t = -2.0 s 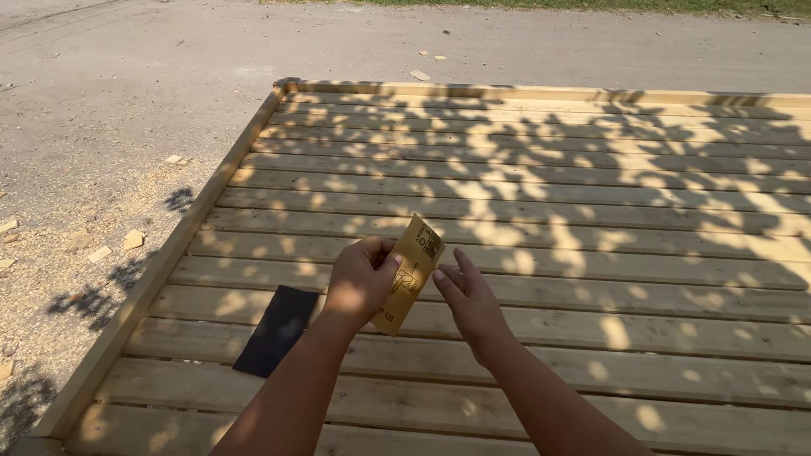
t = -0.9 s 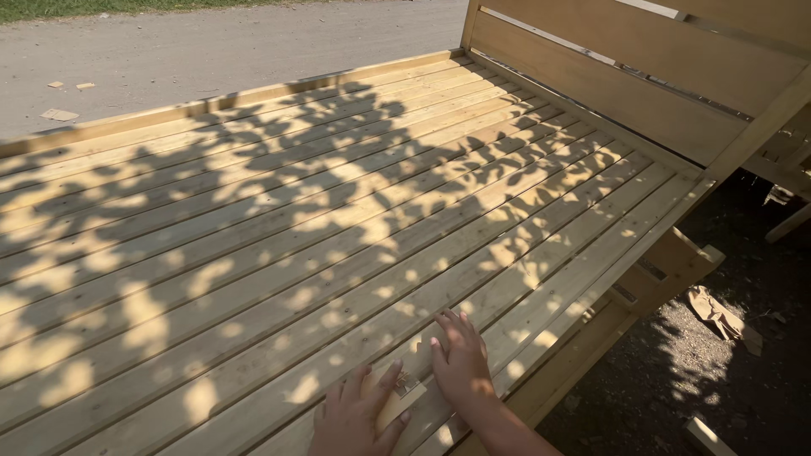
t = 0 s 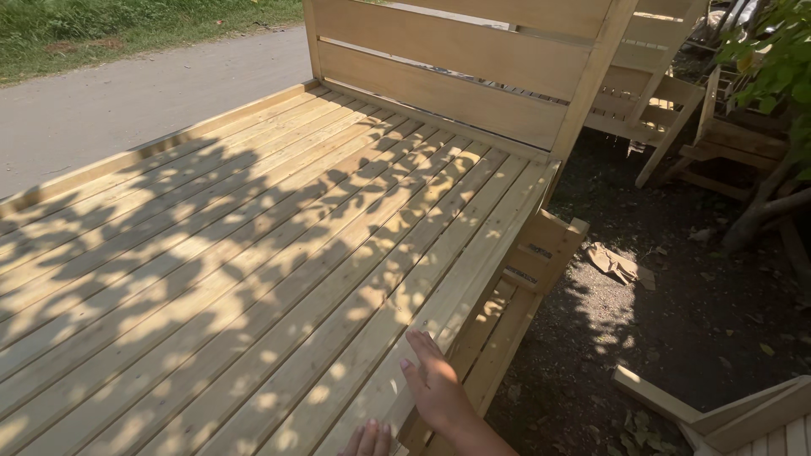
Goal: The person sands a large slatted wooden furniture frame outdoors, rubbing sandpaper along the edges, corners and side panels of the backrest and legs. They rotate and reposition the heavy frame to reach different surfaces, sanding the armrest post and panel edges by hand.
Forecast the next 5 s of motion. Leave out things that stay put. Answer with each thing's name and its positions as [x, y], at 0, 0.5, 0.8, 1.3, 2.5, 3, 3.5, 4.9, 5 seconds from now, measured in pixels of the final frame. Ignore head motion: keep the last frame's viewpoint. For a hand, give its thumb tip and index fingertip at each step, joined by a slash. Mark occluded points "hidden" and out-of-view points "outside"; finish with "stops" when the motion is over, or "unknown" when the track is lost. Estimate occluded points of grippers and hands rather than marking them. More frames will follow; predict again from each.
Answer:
folded yellow-backed sandpaper: [387, 446] [414, 369] [459, 298] [500, 247] [525, 204] [541, 90] outside outside outside
left hand: [396, 415]/[391, 407] [441, 362]/[442, 321] [476, 294]/[477, 264] [512, 249]/[510, 220] [530, 216]/[530, 195] [544, 97]/[536, 83] outside outside [642, 6]/[640, 4]
right hand: [403, 362]/[408, 333] [464, 312]/[467, 291] [514, 261]/[515, 246] [547, 223]/[548, 211] [557, 193]/[554, 183] [594, 96]/[606, 75] outside [612, 22]/[603, 10] [609, 27]/[605, 12]

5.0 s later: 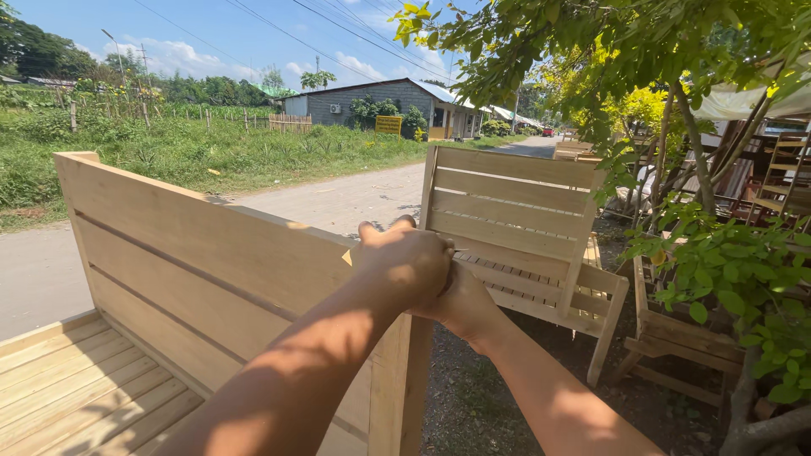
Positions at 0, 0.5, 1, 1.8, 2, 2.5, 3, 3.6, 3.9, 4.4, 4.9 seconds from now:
folded yellow-backed sandpaper: [387, 251] [387, 244] [374, 251] [388, 253] [388, 253] [396, 246] [370, 251] [362, 256] [369, 249] [390, 256] [390, 274]
left hand: [436, 284]/[443, 272] [429, 294]/[433, 289] [429, 282]/[437, 284] [433, 271]/[432, 266] [420, 264]/[422, 275] [413, 250]/[416, 261] [423, 240]/[401, 259] [408, 245]/[378, 258] [394, 247]/[378, 263] [423, 255]/[422, 264] [435, 264]/[445, 256]
right hand: [402, 305]/[409, 271] [405, 302]/[414, 276] [400, 303]/[409, 281] [397, 313]/[407, 284] [389, 306]/[411, 272] [379, 314]/[415, 263] [378, 312]/[417, 263] [378, 314]/[413, 268] [378, 313]/[420, 269] [377, 316]/[421, 267] [382, 320]/[422, 271]

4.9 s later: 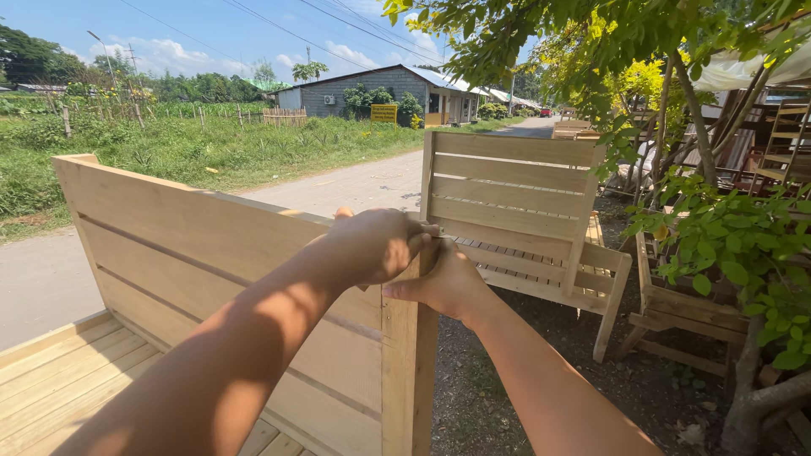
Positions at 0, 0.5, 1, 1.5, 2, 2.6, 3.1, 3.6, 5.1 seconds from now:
folded yellow-backed sandpaper: [393, 247] [386, 233] [345, 235] [391, 284] [397, 283] [404, 237] [372, 216] [346, 215] [382, 275]
left hand: [436, 234]/[445, 228] [404, 254]/[404, 214] [380, 249]/[372, 210] [418, 285]/[415, 241] [425, 296]/[423, 252] [426, 271]/[420, 230] [402, 222]/[407, 180] [363, 202]/[371, 206] [403, 298]/[392, 261]
right hand: [388, 295]/[423, 248] [471, 230]/[448, 221] [472, 219]/[433, 220] [471, 218]/[434, 219] [471, 218]/[436, 218] [468, 218]/[434, 216] [451, 231]/[441, 212] [401, 277]/[437, 213] [433, 223]/[434, 215]

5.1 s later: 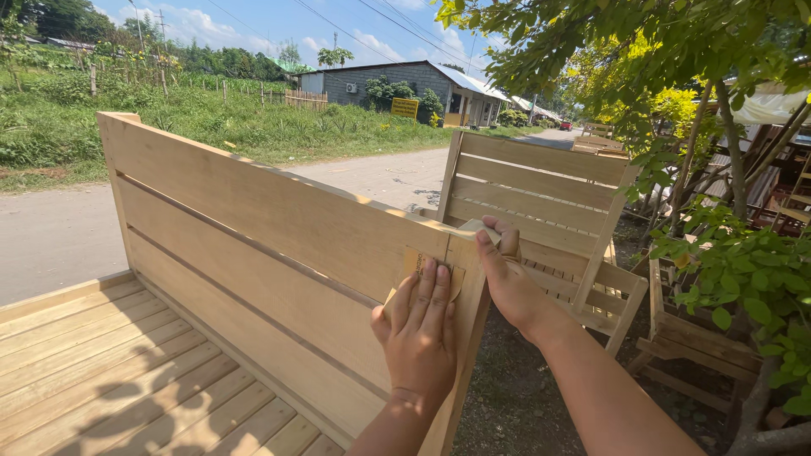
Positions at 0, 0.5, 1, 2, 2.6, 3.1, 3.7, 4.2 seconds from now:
folded yellow-backed sandpaper: [428, 279] [427, 320] [425, 307] [424, 335] [421, 277] [418, 251] [431, 281] [442, 323]
left hand: [447, 305]/[441, 267] [455, 318]/[452, 272] [457, 325]/[441, 278] [452, 334]/[449, 288] [440, 283]/[436, 239] [441, 263]/[434, 219] [454, 291]/[450, 246] [462, 335]/[467, 290]
right hand: [485, 233]/[481, 222] [482, 230]/[483, 216] [483, 236]/[501, 208] [490, 241]/[493, 216] [499, 240]/[494, 216] [491, 240]/[487, 218] [491, 241]/[486, 218] [500, 241]/[484, 222]

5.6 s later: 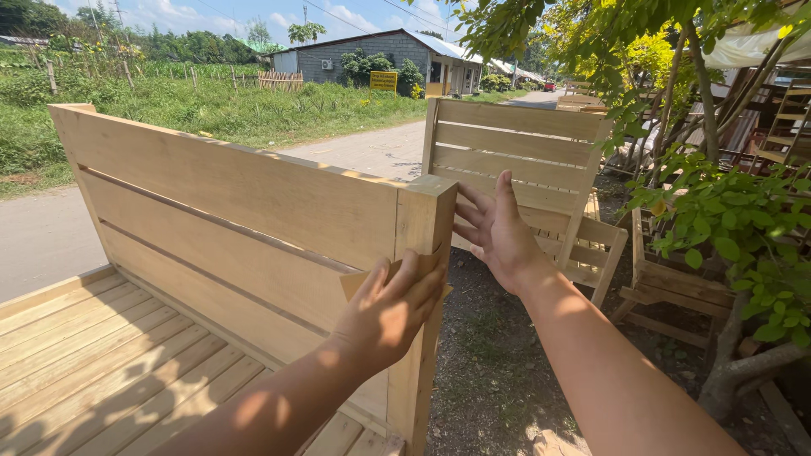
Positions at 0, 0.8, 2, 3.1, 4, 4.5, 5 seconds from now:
folded yellow-backed sandpaper: [390, 282] [409, 310] [398, 366] [415, 309] [398, 259] [399, 258] [356, 187]
left hand: [438, 293]/[460, 260] [430, 324]/[444, 285] [428, 405]/[437, 355] [443, 328]/[491, 295] [416, 255]/[411, 208] [419, 259]/[417, 214] [371, 187]/[363, 137]
right hand: [510, 176]/[456, 185] [505, 211]/[460, 239] [492, 246]/[460, 264] [501, 217]/[452, 238] [497, 221]/[462, 237] [476, 222]/[477, 222] [451, 208]/[447, 193]

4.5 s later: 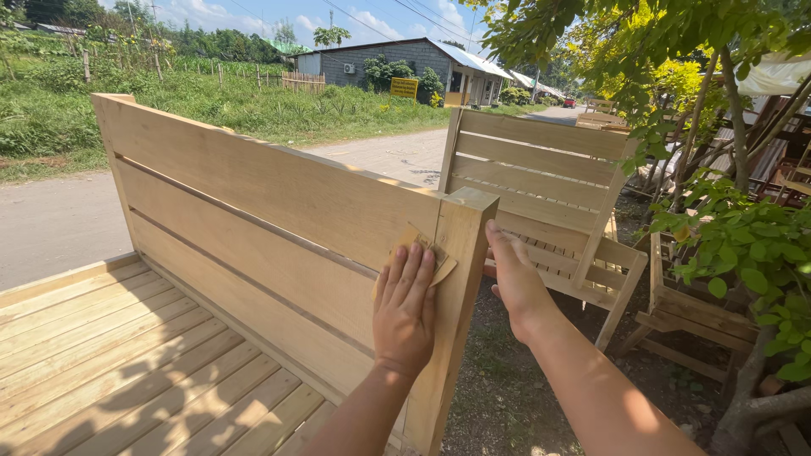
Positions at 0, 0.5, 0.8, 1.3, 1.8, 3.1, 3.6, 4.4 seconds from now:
folded yellow-backed sandpaper: [419, 257] [382, 185] [334, 162] [289, 149] [335, 160] [420, 221] [378, 191] [324, 175]
left hand: [439, 260]/[440, 215] [397, 187]/[393, 137] [347, 144]/[330, 102] [291, 113]/[293, 96] [357, 145]/[362, 145] [440, 220]/[432, 178] [391, 184]/[373, 146] [335, 168]/[321, 131]
right hand: [495, 229]/[496, 229] [472, 213]/[469, 198] stops

